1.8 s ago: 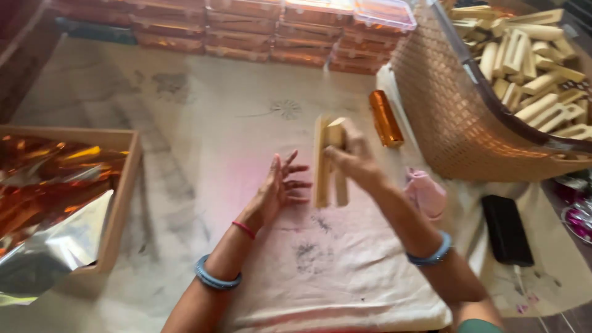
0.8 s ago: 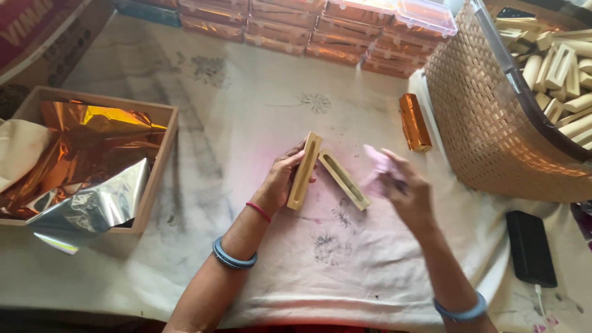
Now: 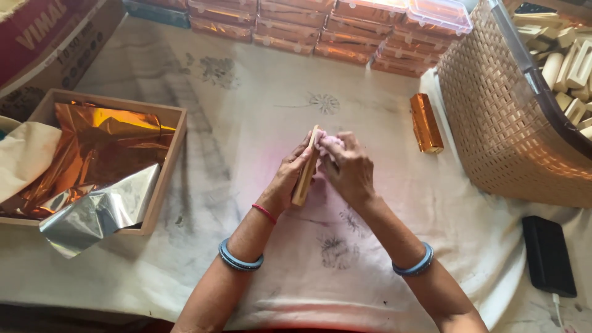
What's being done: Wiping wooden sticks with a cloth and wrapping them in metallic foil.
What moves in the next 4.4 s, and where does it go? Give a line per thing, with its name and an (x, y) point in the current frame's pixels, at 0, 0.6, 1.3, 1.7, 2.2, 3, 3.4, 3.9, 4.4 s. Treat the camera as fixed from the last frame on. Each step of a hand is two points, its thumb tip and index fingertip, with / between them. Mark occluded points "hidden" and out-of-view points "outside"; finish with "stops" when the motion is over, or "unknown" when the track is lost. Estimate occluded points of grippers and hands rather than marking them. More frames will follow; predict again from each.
slotted wooden stick: (306, 166) (318, 150) (323, 154) (316, 158) (317, 160) (319, 150) (339, 170) (315, 149) (341, 177)
pink cloth: (328, 144) (334, 158) (317, 167) (328, 153) (339, 144) (303, 172) (366, 131) (309, 174) (370, 134)
left hand: (311, 147)/(314, 133) (318, 153)/(329, 154) (294, 144)/(323, 154) (308, 145)/(319, 167) (316, 150)/(322, 170) (296, 140)/(325, 146) (339, 167)/(351, 171) (288, 142)/(325, 154) (334, 166)/(348, 182)
right hand: (324, 154)/(323, 140) (326, 173)/(322, 156) (308, 182)/(311, 166) (317, 171)/(322, 155) (334, 160)/(332, 145) (306, 192)/(302, 167) (359, 148)/(364, 130) (305, 193)/(306, 167) (362, 143)/(366, 136)

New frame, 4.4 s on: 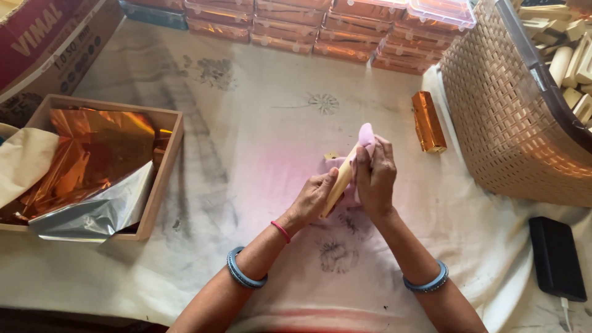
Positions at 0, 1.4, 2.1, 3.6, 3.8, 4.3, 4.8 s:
slotted wooden stick: (340, 181) (302, 172) (308, 173) (268, 171) stops
slotted wooden stick: (331, 159) (331, 159) (331, 159) (331, 159) (331, 159) (335, 174) (349, 185)
pink cloth: (366, 139) (309, 192) (303, 199) (354, 187) (342, 175) (353, 185) (327, 180)
left hand: (333, 171)/(347, 186) (300, 152)/(313, 159) (302, 152)/(314, 159) (280, 144)/(273, 121) (316, 162)/(311, 135) (324, 190)/(328, 151) (318, 181)/(327, 151)
right hand: (360, 148)/(365, 140) (312, 198)/(305, 184) (305, 203)/(300, 190) (355, 165)/(356, 158) (335, 185)/(344, 156) (355, 170)/(352, 153) (328, 189)/(331, 173)

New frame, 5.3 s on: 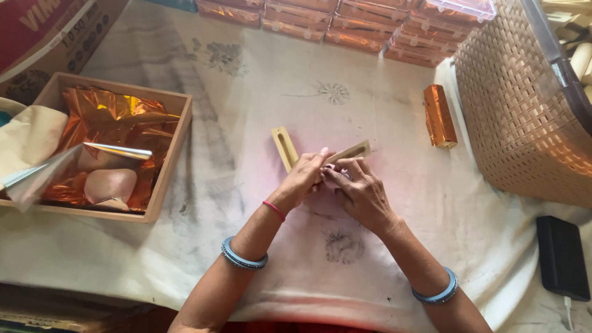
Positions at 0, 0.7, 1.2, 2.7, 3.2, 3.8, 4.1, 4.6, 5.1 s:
slotted wooden stick: (344, 155) (340, 164) (341, 170) (350, 156) (352, 152) (356, 164) (341, 149) (325, 143) (358, 161)
pink cloth: (330, 174) (345, 177) (362, 151) (333, 178) (333, 165) (364, 141) (328, 170) (340, 186) (338, 158)
left hand: (325, 150)/(340, 160) (328, 151)/(336, 160) (330, 159)/(343, 159) (318, 144)/(337, 139) (316, 144)/(334, 135) (339, 157)/(348, 139) (317, 142)/(324, 124) (307, 139)/(315, 126) (330, 151)/(350, 162)
right hand: (335, 189)/(323, 171) (344, 174)/(347, 161) (365, 154)/(368, 135) (333, 190)/(326, 174) (326, 179)/(325, 158) (361, 161)/(365, 131) (330, 186)/(322, 172) (319, 205)/(307, 194) (338, 180)/(330, 166)

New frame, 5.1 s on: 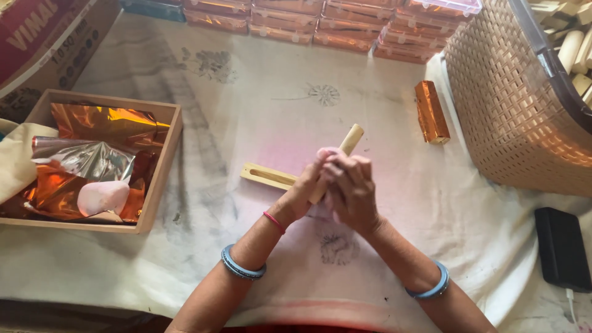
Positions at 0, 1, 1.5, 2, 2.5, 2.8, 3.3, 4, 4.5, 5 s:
slotted wooden stick: (337, 162) (340, 168) (314, 139) (331, 150) (337, 164) (306, 144) (336, 175) (335, 160) (318, 151) (332, 174)
pink cloth: (329, 159) (359, 172) (338, 182) (319, 173) (349, 191) (323, 193) (351, 177) (355, 167) (342, 207) (358, 168)
left hand: (322, 152)/(343, 162) (337, 164)/(347, 175) (302, 143)/(318, 145) (300, 142)/(333, 141) (327, 159)/(340, 166) (299, 146)/(312, 142) (327, 160)/(350, 178) (327, 157)/(335, 177) (317, 149)/(323, 141) (332, 161)/(345, 165)
right hand: (330, 181)/(321, 167) (365, 154)/(362, 135) (317, 185)/(324, 157) (318, 190)/(313, 173) (353, 168)/(347, 165) (310, 197)/(320, 173) (354, 165)/(355, 148) (346, 173)/(341, 164) (322, 206)/(311, 182) (359, 167)/(353, 151)

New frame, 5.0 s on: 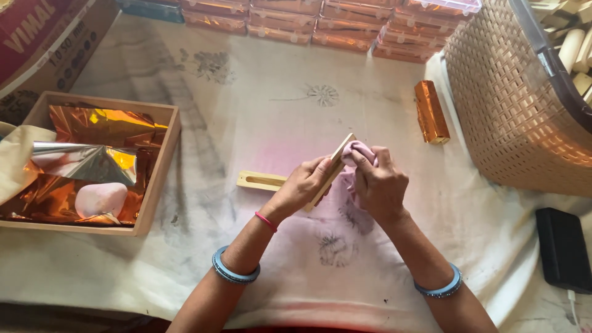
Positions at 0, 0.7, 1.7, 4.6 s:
slotted wooden stick: (271, 182) (271, 182) (271, 182) (253, 194)
slotted wooden stick: (330, 172) (316, 155) (340, 179) (267, 181)
pink cloth: (356, 166) (324, 207) (369, 176) (466, 214)
left hand: (330, 159)/(343, 163) (302, 143)/(320, 144) (339, 168)/(353, 163) unknown
right hand: (357, 165)/(351, 149) (321, 201)/(311, 179) (382, 151)/(381, 134) (276, 197)/(272, 171)

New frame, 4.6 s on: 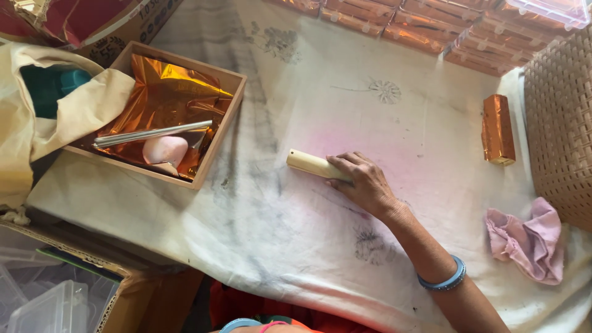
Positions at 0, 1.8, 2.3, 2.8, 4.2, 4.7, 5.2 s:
slotted wooden stick: (320, 172) (413, 160) (413, 159) (400, 157) (409, 157) (406, 156) (396, 158)
slotted wooden stick: (321, 166) (411, 148) (410, 148) (398, 147) (408, 156) (405, 154) (395, 155)
right hand: (327, 184)/(327, 157) (409, 165)/(422, 147) (410, 164)/(424, 145) (400, 162)/(414, 142) (480, 137)/(460, 128) (431, 145)/(423, 138) (406, 175)/(403, 151)

